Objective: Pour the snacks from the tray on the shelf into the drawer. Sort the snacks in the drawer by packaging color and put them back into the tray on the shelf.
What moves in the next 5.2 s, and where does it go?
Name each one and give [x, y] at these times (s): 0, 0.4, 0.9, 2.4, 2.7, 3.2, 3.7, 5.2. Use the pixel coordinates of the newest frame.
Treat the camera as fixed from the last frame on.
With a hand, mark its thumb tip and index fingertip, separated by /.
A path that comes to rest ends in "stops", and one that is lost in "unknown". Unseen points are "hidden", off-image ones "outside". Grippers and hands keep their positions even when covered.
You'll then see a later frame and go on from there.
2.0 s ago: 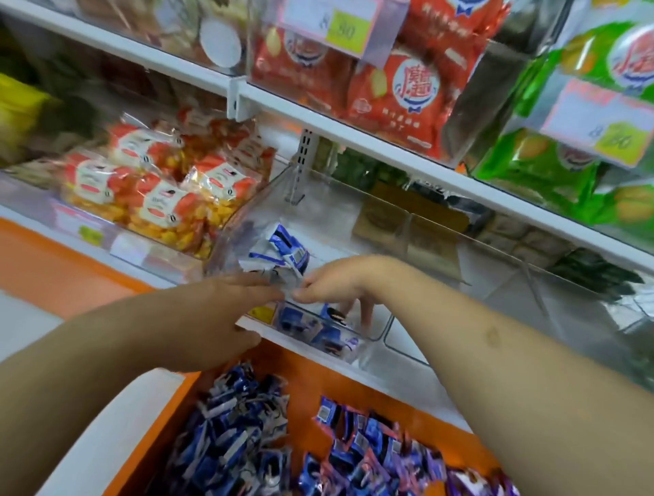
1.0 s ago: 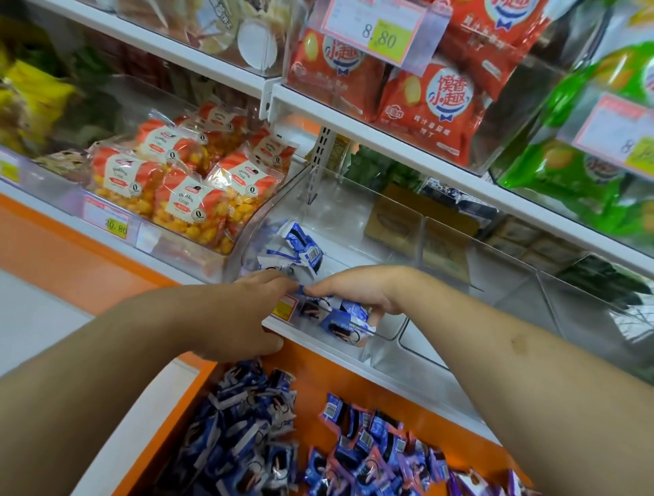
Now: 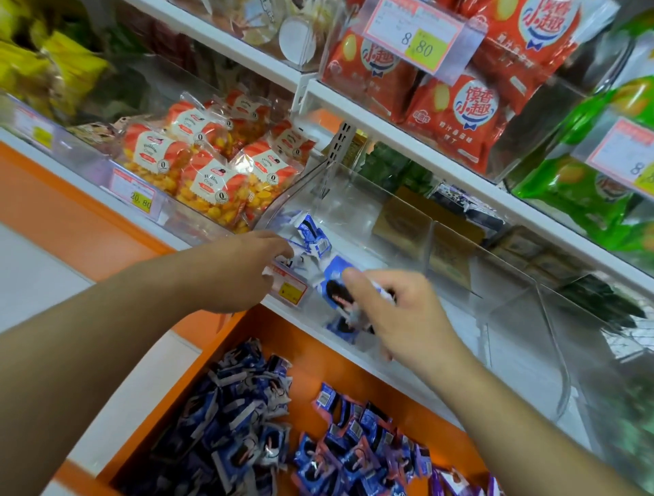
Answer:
bunch of blue-and-white cookie packets: [347, 292] [256, 419] hidden hidden hidden hidden hidden hidden
bunch of blue-and-white cookie packets: [308, 239] [308, 239] [308, 239] [334, 248] [336, 263] hidden hidden hidden
blue-and-white cookie packet: [342, 328] [342, 328] [349, 311] [344, 271] [357, 321] hidden hidden hidden
left hand: [274, 273]/[297, 246] [281, 280]/[303, 257] [270, 265]/[297, 253] [270, 264]/[289, 244] [262, 263]/[285, 247] [243, 257]/[282, 237] [252, 258]/[279, 229] outside/[348, 432]
right hand: [348, 267]/[359, 317] [266, 387]/[260, 350] [350, 313]/[353, 289] [316, 234]/[335, 205] [322, 268]/[338, 229] [273, 331]/[271, 304] [272, 253]/[268, 268] outside/[406, 475]

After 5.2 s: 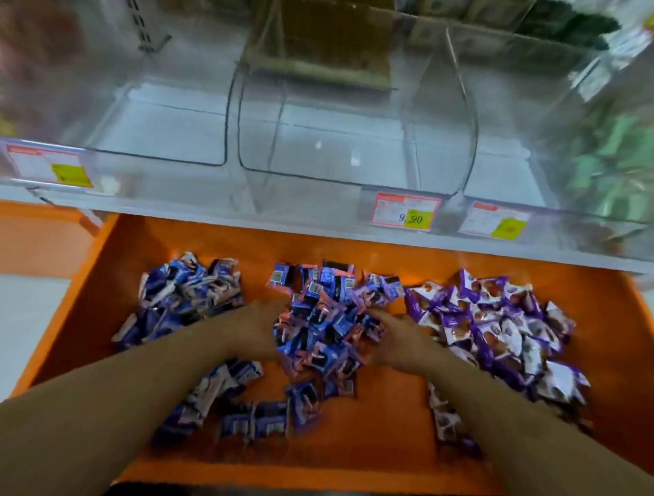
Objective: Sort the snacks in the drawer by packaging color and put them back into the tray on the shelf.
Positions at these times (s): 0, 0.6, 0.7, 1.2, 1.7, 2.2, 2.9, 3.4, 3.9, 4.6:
blue-and-white cookie packet: [271, 419] [271, 419] [271, 419] [268, 427] [240, 380] [247, 372] stops
blue-and-pink cookie packet: hidden hidden hidden hidden hidden hidden [312, 337] [331, 267] [313, 174] [304, 134]
blue-and-pink cookie packet: hidden hidden hidden hidden hidden hidden [374, 303] [417, 259] [451, 222] [440, 174]
left hand: [288, 366]/[292, 297] [315, 383]/[313, 312] [298, 387]/[297, 328] [254, 434]/[287, 409] [250, 371]/[256, 363] [276, 327]/[290, 308] [305, 349]/[299, 338] [332, 257]/[326, 263] [314, 171]/[322, 178] [312, 141]/[307, 118]
right hand: [364, 361]/[368, 307] [375, 375]/[367, 313] [375, 369]/[371, 307] [341, 350]/[336, 308] [337, 337]/[333, 299] [387, 326]/[378, 300] [382, 319]/[383, 302] [410, 263]/[410, 236] [457, 253]/[479, 197] [444, 203]/[466, 151]

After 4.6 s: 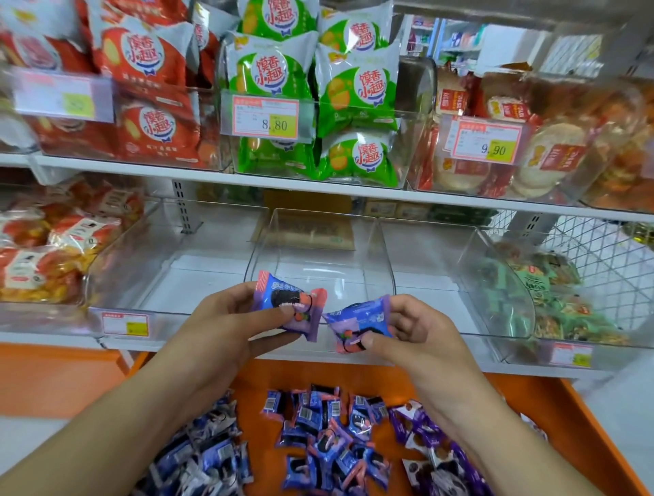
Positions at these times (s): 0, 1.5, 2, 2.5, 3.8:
blue-and-pink cookie packet: [289, 305] [288, 255] stops
blue-and-pink cookie packet: [359, 324] [302, 265] [318, 264] [320, 257] [322, 258]
left hand: [290, 317]/[290, 300] [259, 288]/[252, 240] [260, 295]/[256, 246] [260, 296]/[253, 246] [300, 438]/[305, 399]
right hand: [358, 341]/[366, 314] [292, 265]/[294, 254] [322, 267]/[317, 258] [326, 263]/[322, 249] [331, 440]/[337, 421]

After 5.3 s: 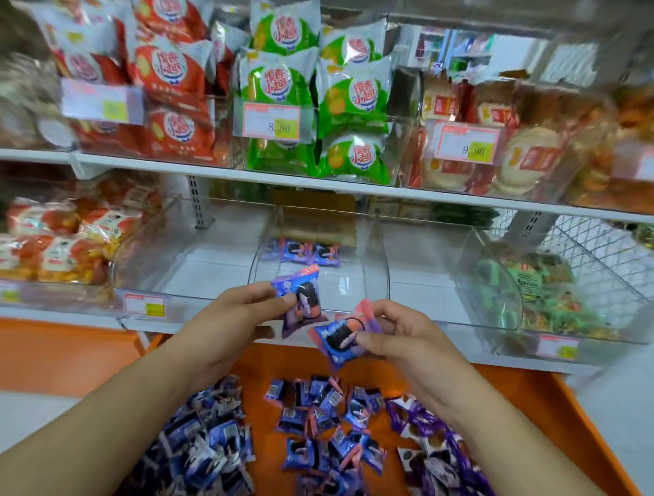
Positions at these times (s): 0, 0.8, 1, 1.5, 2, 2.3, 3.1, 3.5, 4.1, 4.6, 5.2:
blue-and-pink cookie packet: [299, 300] [330, 267] [350, 262] stops
blue-and-pink cookie packet: [345, 335] [387, 281] [405, 273] [408, 279] [409, 278] [405, 276] [307, 258] [296, 256] stops
left hand: [293, 301]/[295, 315] [337, 269]/[332, 253] [360, 261]/[352, 253] [354, 255]/[348, 245] [346, 256]/[351, 249] [344, 262]/[347, 248] [267, 263]/[261, 227] [264, 262]/[260, 226] [268, 289]/[272, 259] [292, 427]/[301, 396] [290, 418]/[295, 391]
right hand: [356, 339]/[352, 322] [394, 282]/[392, 276] [413, 273]/[409, 268] [413, 280]/[411, 273] [415, 278]/[412, 273] [411, 279]/[412, 260] [308, 268]/[312, 254] [299, 258]/[297, 250] [313, 306]/[305, 291] [337, 423]/[330, 384] [337, 419]/[340, 407]

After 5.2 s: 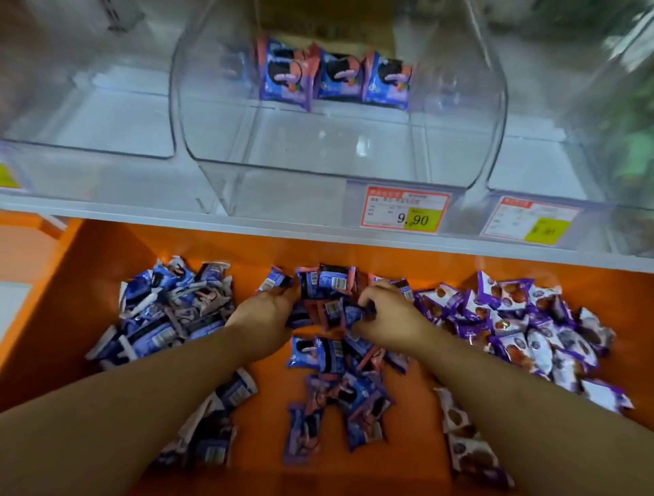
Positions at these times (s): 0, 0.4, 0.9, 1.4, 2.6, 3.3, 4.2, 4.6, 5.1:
blue-and-pink cookie packet: [356, 313] [372, 301] [409, 211] [385, 88] [339, 87] stops
blue-and-pink cookie packet: [298, 314] [299, 294] [276, 205] [209, 74] [253, 67] [400, 90] [384, 101] stops
blue-and-pink cookie packet: [274, 281] [274, 281] [274, 281] [274, 281] [274, 281] [274, 281] [274, 281] [274, 281] [285, 292]
blue-and-pink cookie packet: hidden hidden [401, 294] [401, 294] [401, 294] [401, 294] [401, 294] [401, 294] [385, 298]
left hand: [294, 320]/[300, 288] [270, 303]/[316, 288] [262, 237]/[284, 195] [200, 77]/[200, 45] [251, 48]/outside [426, 92]/[411, 65] [400, 99]/[398, 61] [309, 345]/[321, 307] [292, 306]/[291, 277]
right hand: [355, 324]/[359, 309] [380, 284]/[349, 306] [426, 243]/[400, 217] [389, 110]/[392, 30] [322, 116]/[311, 18] [502, 121]/[502, 51] [503, 139]/[507, 69] [418, 349]/[392, 323] [377, 315]/[383, 290]

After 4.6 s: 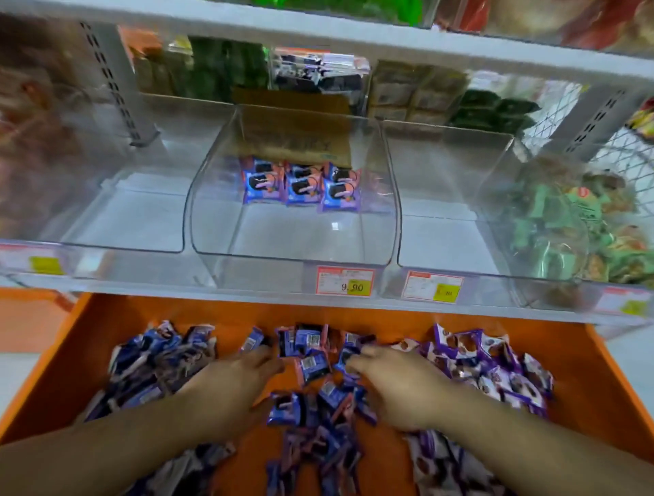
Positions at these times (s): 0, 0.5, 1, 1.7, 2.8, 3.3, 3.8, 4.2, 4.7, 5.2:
blue-and-pink cookie packet: [254, 341] [264, 348] [270, 353] [265, 266] [346, 198] [347, 188] [347, 188] hidden hidden hidden
blue-and-pink cookie packet: [364, 345] [354, 350] [345, 359] [359, 273] [416, 218] [371, 214] [298, 209] [315, 204] [297, 183] [300, 194]
left hand: [280, 393]/[292, 359] [270, 362]/[269, 334] [253, 356]/[269, 346] [264, 267]/[276, 243] [345, 207]/[344, 186] [341, 244]/[358, 177] [293, 247]/[275, 199] [278, 225]/[272, 187] [203, 205]/[191, 133] [202, 210]/[183, 132]
right hand: [373, 392]/[352, 370] [347, 366]/[352, 342] [357, 373]/[341, 354] [360, 282]/[354, 254] [417, 217]/[426, 199] [370, 201]/[380, 186] [303, 233]/[327, 201] [314, 215]/[313, 177] [308, 188]/[302, 175] [310, 193]/[302, 180]

